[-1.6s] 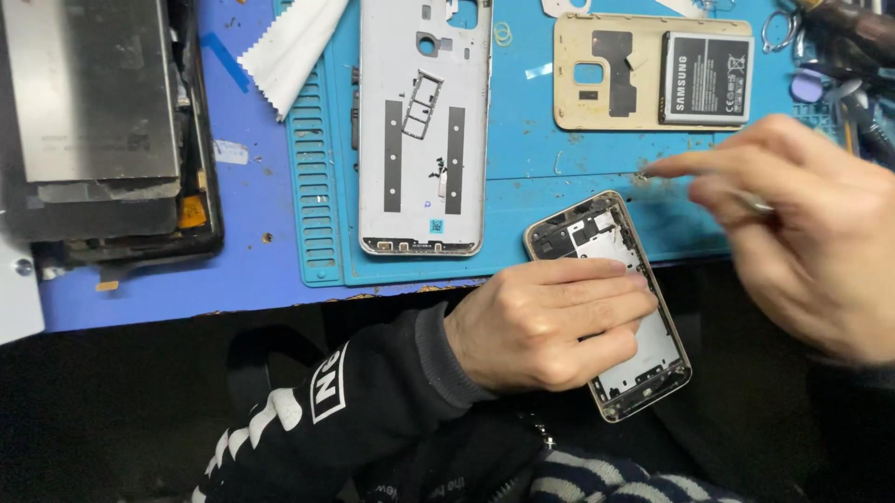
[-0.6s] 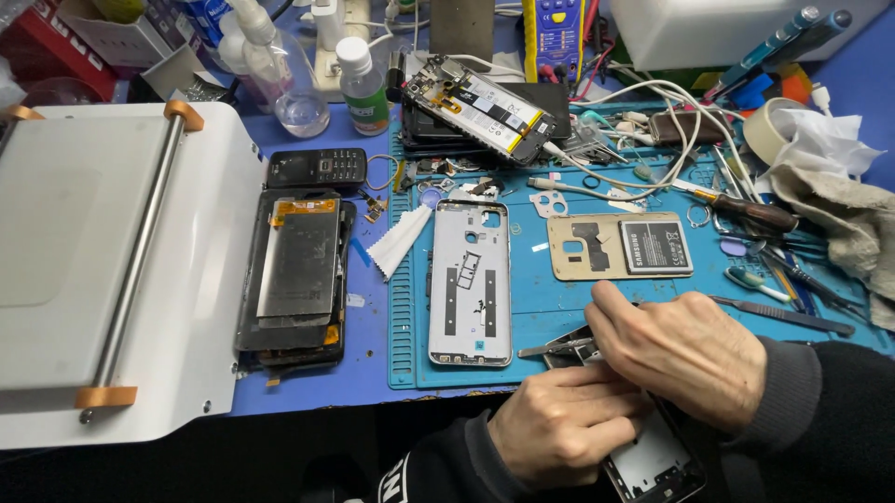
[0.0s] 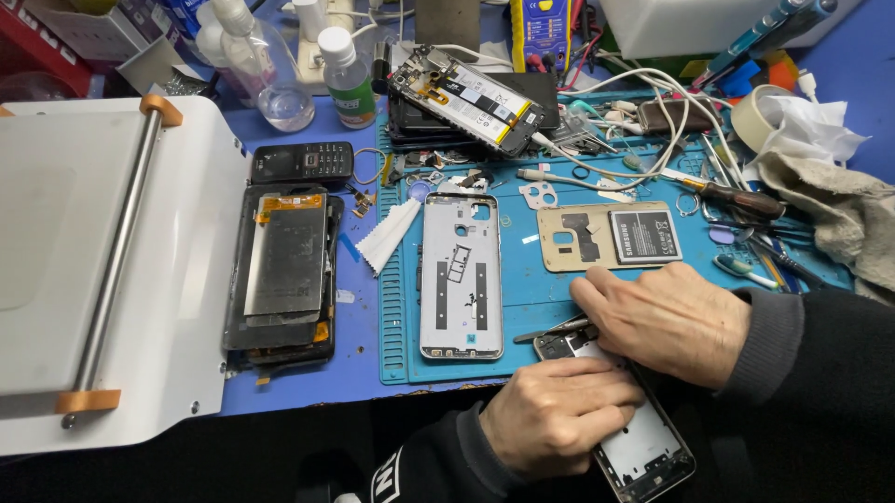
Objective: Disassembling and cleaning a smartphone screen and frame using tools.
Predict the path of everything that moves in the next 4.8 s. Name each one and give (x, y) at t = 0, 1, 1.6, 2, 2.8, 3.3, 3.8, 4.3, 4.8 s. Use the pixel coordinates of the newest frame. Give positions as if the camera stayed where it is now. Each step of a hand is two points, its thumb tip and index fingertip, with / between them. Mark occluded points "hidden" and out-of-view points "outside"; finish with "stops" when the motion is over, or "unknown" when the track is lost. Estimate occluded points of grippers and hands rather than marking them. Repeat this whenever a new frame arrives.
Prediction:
gold-rimmed smartphone frame: (614, 411) (597, 389) (597, 389) (589, 390) (587, 396) stops
thin metal pry tool: (582, 324) (633, 302) (721, 313) (699, 348) (697, 381) (684, 331) (608, 344) (603, 355) (597, 354)
left hand: (605, 425)/(623, 412) (605, 401)/(606, 394) (609, 400)/(604, 396) (599, 406)/(591, 406) (593, 414)/(586, 423) (603, 417)/(596, 421) (599, 415)/(596, 419) (589, 409)/(590, 411) (602, 416)/(596, 414)
right hand: (607, 328)/(600, 299) (626, 318)/(638, 298) (692, 307)/(705, 302) (632, 326)/(664, 323) (624, 349)/(630, 347) (635, 313)/(642, 317) (623, 327)/(591, 310) (634, 324)/(601, 306) (618, 323)/(607, 311)

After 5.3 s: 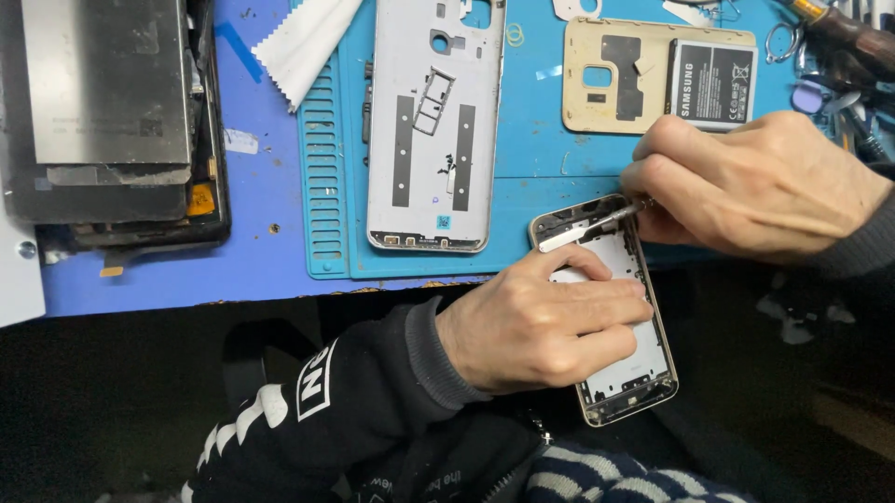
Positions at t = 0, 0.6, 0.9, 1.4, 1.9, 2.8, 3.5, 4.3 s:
thin metal pry tool: (632, 210) (748, 164) (676, 169) (645, 235) (656, 239) (706, 173) (641, 222) (745, 214)
right hand: (647, 218)/(643, 170) (692, 189)/(677, 167) (637, 206)/(625, 182) (645, 192)/(637, 174) (643, 201)/(651, 175) (654, 213)/(649, 164) (648, 207)/(634, 187) (713, 212)/(707, 191)

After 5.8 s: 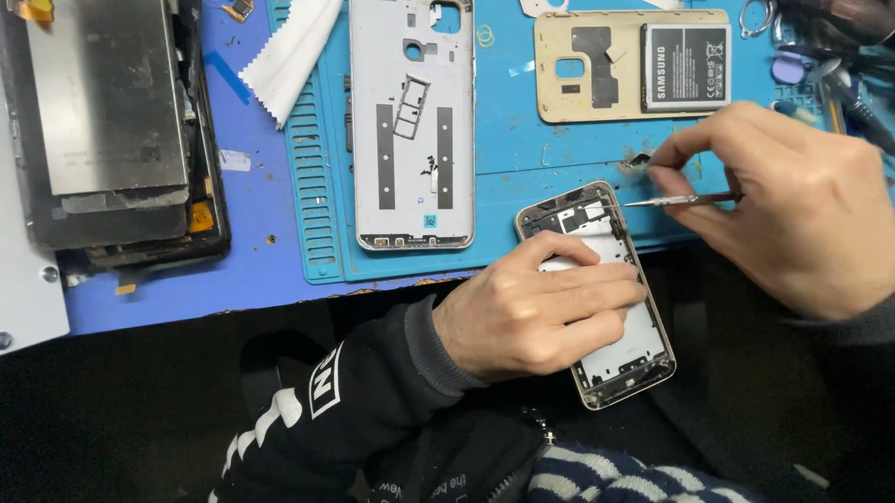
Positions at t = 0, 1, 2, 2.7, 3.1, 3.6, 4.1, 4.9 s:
gold-rimmed smartphone frame: (596, 295) (587, 292) (552, 303) (552, 299) (563, 316) (573, 312) (578, 319) (586, 317)
thin metal pry tool: (713, 198) (802, 233) (708, 293) (816, 173) (600, 184) (583, 205) (578, 210) (598, 219)
left hand: (603, 315)/(595, 316) (587, 294)/(603, 292) (557, 306)/(586, 293) (567, 297)/(587, 283) (570, 315)/(598, 296) (574, 316)/(608, 294) (580, 323)/(616, 298) (581, 315)/(620, 286)
right hand: (659, 181)/(675, 162) (723, 222)/(755, 230) (625, 239)/(627, 223) (727, 158)/(679, 184) (589, 208)/(596, 184) (636, 219)/(600, 175) (601, 219)/(606, 182) (626, 215)/(604, 173)

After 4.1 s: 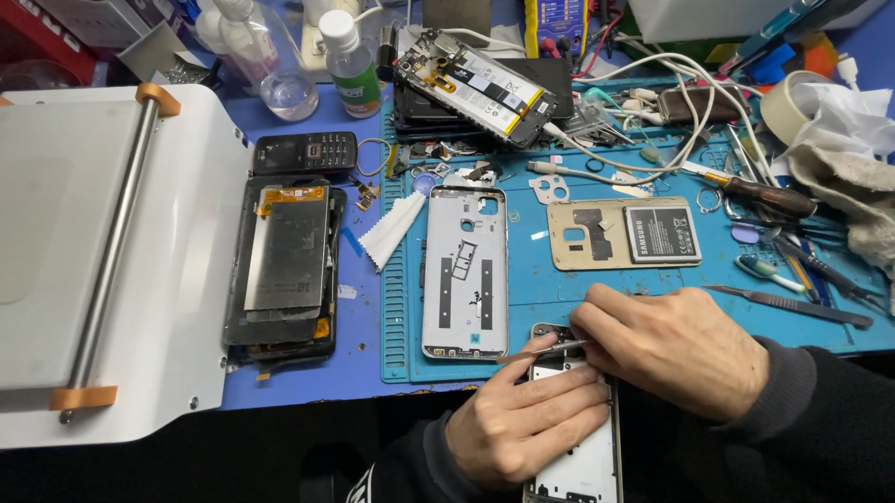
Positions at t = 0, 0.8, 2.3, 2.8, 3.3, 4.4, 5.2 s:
gold-rimmed smartphone frame: (572, 422) (576, 419) (566, 419) (558, 421) (551, 426) stops
thin metal pry tool: (573, 345) (588, 351) (730, 365) (704, 412) (682, 409) (667, 405) (687, 399)
left hand: (575, 427)/(598, 405) (574, 419)/(598, 394) (567, 415)/(587, 402) (573, 417)/(580, 402) (566, 425)/(573, 407) stops
right hand: (592, 352)/(590, 325) (609, 349)/(585, 318) (678, 355)/(703, 350) (648, 393)/(647, 378) (634, 397)/(621, 378) (611, 383)/(604, 373) (636, 393)/(632, 382)

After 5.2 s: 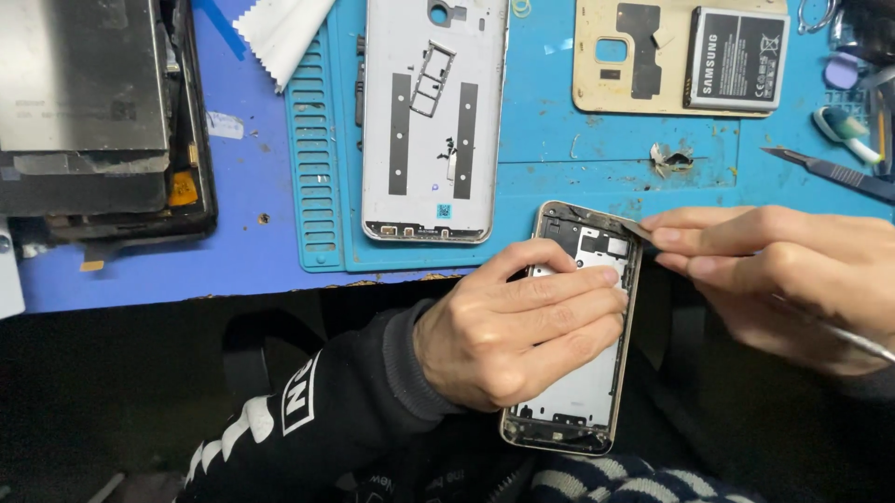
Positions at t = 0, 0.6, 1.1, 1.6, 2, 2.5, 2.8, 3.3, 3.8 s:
thin metal pry tool: (776, 298) (762, 308) (776, 292) (782, 291) (763, 304) (762, 314) (743, 319) (747, 325) (746, 305)
right hand: (687, 273)/(694, 262) (668, 265)/(674, 255) (684, 267)/(689, 256) (699, 238)/(710, 248) (668, 273)/(672, 254) (675, 271)/(670, 256) (661, 275)/(650, 256) (661, 276)/(651, 260) (621, 250)/(664, 253)

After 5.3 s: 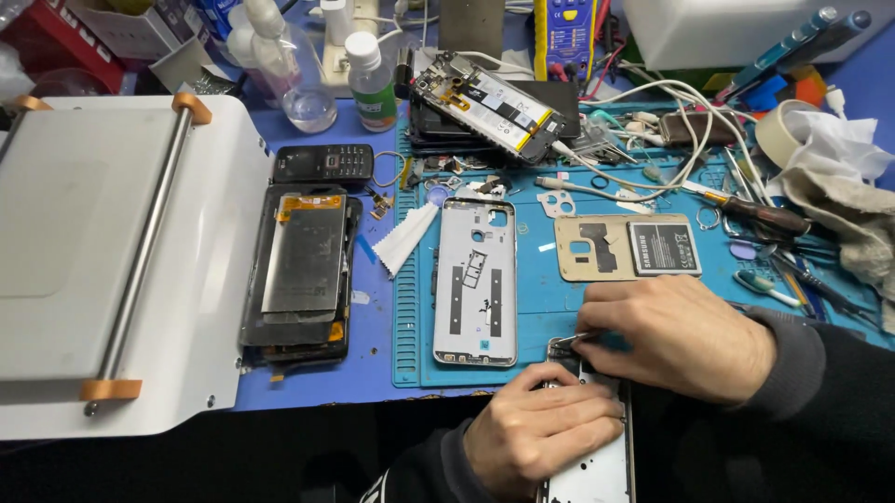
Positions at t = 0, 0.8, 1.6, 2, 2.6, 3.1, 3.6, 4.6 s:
thin metal pry tool: (594, 335) (715, 317) (605, 344) (638, 337) (681, 297) (694, 309) (700, 347) (669, 319)
left hand: (589, 442)/(612, 420) (599, 435)/(619, 418) (589, 432)/(611, 414) (581, 427)/(594, 409) (579, 415)/(592, 405) stops
right hand: (581, 356)/(587, 336) (602, 362)/(601, 343) (610, 368)/(605, 341) (642, 358)/(639, 335) (699, 307)/(669, 299) (710, 315)/(686, 297) (722, 340)/(712, 332) unknown

